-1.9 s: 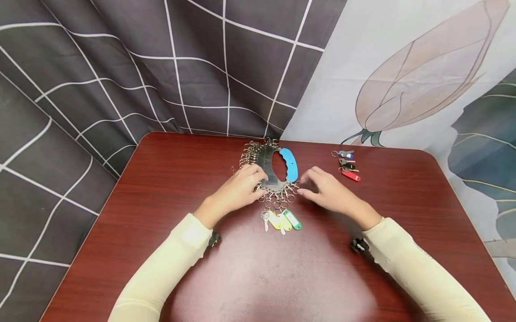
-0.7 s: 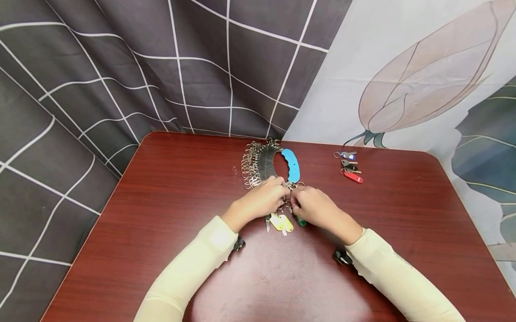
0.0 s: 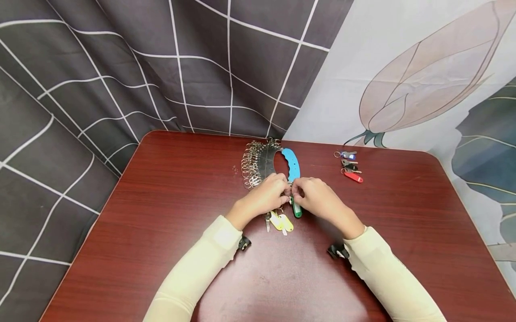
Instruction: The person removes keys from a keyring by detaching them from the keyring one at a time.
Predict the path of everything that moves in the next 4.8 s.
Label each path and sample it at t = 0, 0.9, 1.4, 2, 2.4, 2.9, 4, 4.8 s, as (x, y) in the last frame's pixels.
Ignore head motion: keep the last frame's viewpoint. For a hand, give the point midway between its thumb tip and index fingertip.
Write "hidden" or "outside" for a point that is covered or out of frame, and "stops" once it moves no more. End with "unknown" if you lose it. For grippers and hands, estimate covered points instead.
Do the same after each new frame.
key with green tag: (297, 208) (300, 197) (301, 191) (301, 184) (301, 183) (300, 184) hidden hidden
left hand: (291, 201) (291, 191) (291, 190) stops
right hand: (300, 196) (296, 184) (295, 186) (293, 185) stops

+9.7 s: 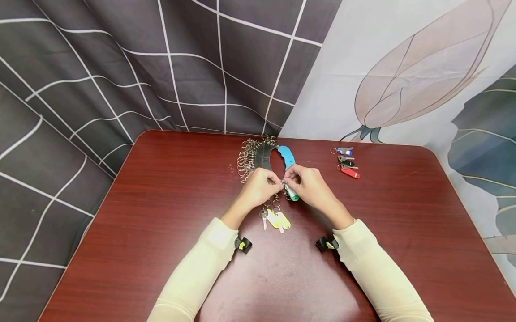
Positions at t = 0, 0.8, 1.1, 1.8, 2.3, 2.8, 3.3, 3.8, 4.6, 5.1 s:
key with green tag: (292, 192) (292, 193) (292, 192) (292, 192) (294, 188) (296, 184) (302, 177) (313, 171) (345, 171) hidden
left hand: (285, 187) (285, 187) (286, 187) (284, 187) (287, 195) (288, 200) (287, 194) (279, 186) (256, 184) (255, 183)
right hand: (289, 179) (288, 180) (289, 179) (288, 179) (291, 176) (295, 171) (302, 165) (316, 156) (346, 158) (350, 170)

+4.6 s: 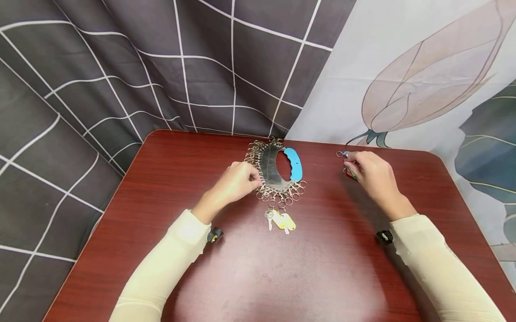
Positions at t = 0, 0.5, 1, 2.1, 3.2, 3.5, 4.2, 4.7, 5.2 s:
key with green tag: (352, 174) hidden hidden hidden (359, 184) stops
left hand: (263, 184) (261, 184) (261, 190) (265, 191) (271, 194) (273, 193) (278, 201) (283, 205) (289, 201)
right hand: (352, 162) (356, 174) (353, 177) (348, 172) (292, 204) (285, 213) (285, 213) (295, 206) (296, 199)

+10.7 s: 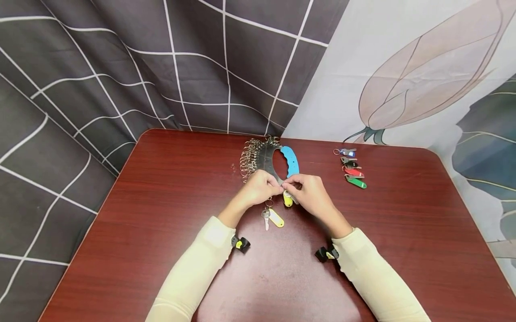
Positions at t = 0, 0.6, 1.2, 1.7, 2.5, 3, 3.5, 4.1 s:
key with yellow tag: (288, 199) (288, 198) (289, 198) (290, 198) (288, 198) (293, 195) (297, 188) (306, 182)
right hand: (287, 185) (287, 186) (288, 185) (288, 186) (286, 187) (291, 183) (299, 176) (307, 169)

